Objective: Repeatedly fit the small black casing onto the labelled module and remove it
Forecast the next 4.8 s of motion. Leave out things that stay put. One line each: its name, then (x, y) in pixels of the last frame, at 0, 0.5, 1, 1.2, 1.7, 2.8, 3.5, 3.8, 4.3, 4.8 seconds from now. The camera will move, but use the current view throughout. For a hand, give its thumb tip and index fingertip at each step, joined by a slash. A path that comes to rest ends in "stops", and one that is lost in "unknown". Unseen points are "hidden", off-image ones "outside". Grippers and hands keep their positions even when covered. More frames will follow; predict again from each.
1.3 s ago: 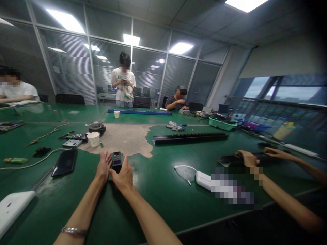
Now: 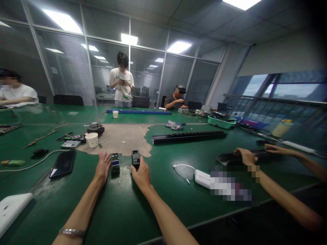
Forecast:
small black casing: (136, 159) (133, 157) (116, 155) (116, 154) (114, 161) (136, 157) (136, 160) (132, 156) (112, 155) (112, 162)
right hand: (134, 166)/(142, 156) (130, 162)/(136, 152) (113, 162)/(121, 151) (112, 161)/(120, 150) (111, 170)/(120, 156) (134, 162)/(140, 155) (134, 167)/(142, 156) (131, 162)/(135, 153) (110, 162)/(115, 156) (111, 169)/(115, 159)

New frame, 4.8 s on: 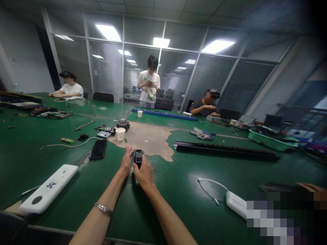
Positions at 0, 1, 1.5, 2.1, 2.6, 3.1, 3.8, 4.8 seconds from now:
small black casing: (138, 158) (147, 149) (160, 161) (158, 157) (143, 153) (140, 158) (146, 149) (162, 161)
right hand: (137, 164)/(141, 156) (145, 155)/(154, 146) (158, 168)/(164, 160) (157, 163)/(163, 155) (141, 157)/(147, 151) (138, 164)/(147, 154) (143, 155)/(153, 147) (160, 167)/(168, 159)

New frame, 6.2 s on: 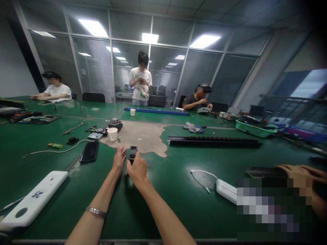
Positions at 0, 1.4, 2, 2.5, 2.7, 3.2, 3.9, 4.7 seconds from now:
small black casing: (133, 154) (148, 150) (156, 158) (141, 151) (136, 152) (133, 158) (144, 146) (158, 158)
right hand: (130, 161)/(138, 153) (146, 156)/(153, 148) (154, 165)/(163, 156) (139, 157)/(144, 150) (133, 157)/(138, 152) (131, 166)/(137, 156) (142, 153)/(149, 144) (156, 165)/(162, 156)

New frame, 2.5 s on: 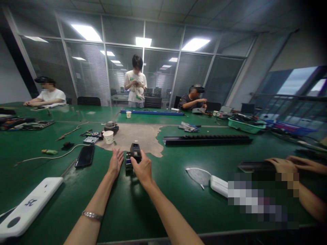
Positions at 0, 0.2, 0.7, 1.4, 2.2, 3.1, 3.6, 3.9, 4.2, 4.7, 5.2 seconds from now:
small black casing: (136, 152) (131, 154) (128, 160) (139, 147) (153, 159) (129, 155) (129, 160) (129, 156) (149, 152) (153, 159) (136, 153)
right hand: (134, 158)/(139, 151) (129, 158)/(133, 154) (126, 167)/(133, 158) (137, 154)/(144, 145) (151, 165)/(157, 156) (127, 160)/(132, 155) (126, 168)/(134, 156) (127, 162)/(132, 154) (147, 158)/(152, 150) (152, 166)/(159, 156) (134, 157)/(136, 152)

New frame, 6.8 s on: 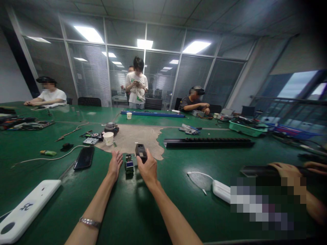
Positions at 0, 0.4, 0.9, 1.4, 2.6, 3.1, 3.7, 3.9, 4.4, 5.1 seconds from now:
small black casing: (141, 152) (153, 162) (150, 158) (129, 157) (127, 161) (153, 155) (156, 162) (152, 159) (127, 156) (127, 160)
right hand: (140, 157)/(147, 148) (153, 168)/(157, 159) (149, 163)/(153, 155) (127, 163)/(133, 153) (123, 167)/(131, 157) (151, 159)/(157, 150) (155, 169)/(160, 158) (151, 163)/(155, 155) (124, 161)/(130, 155) (124, 166)/(133, 155)

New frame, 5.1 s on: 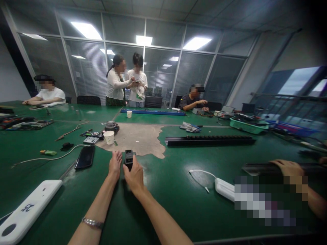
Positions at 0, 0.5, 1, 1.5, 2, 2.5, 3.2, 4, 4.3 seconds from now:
small black casing: (129, 159) (157, 158) (157, 161) (151, 157) (130, 156) (128, 162) (149, 151) (158, 161) (154, 159)
right hand: (126, 165)/(134, 153) (157, 164)/(160, 154) (156, 168)/(164, 157) (150, 162)/(158, 153) (128, 161)/(137, 150) (124, 171)/(135, 156) (149, 155)/(156, 146) (158, 167)/(167, 157) (154, 164)/(158, 156)

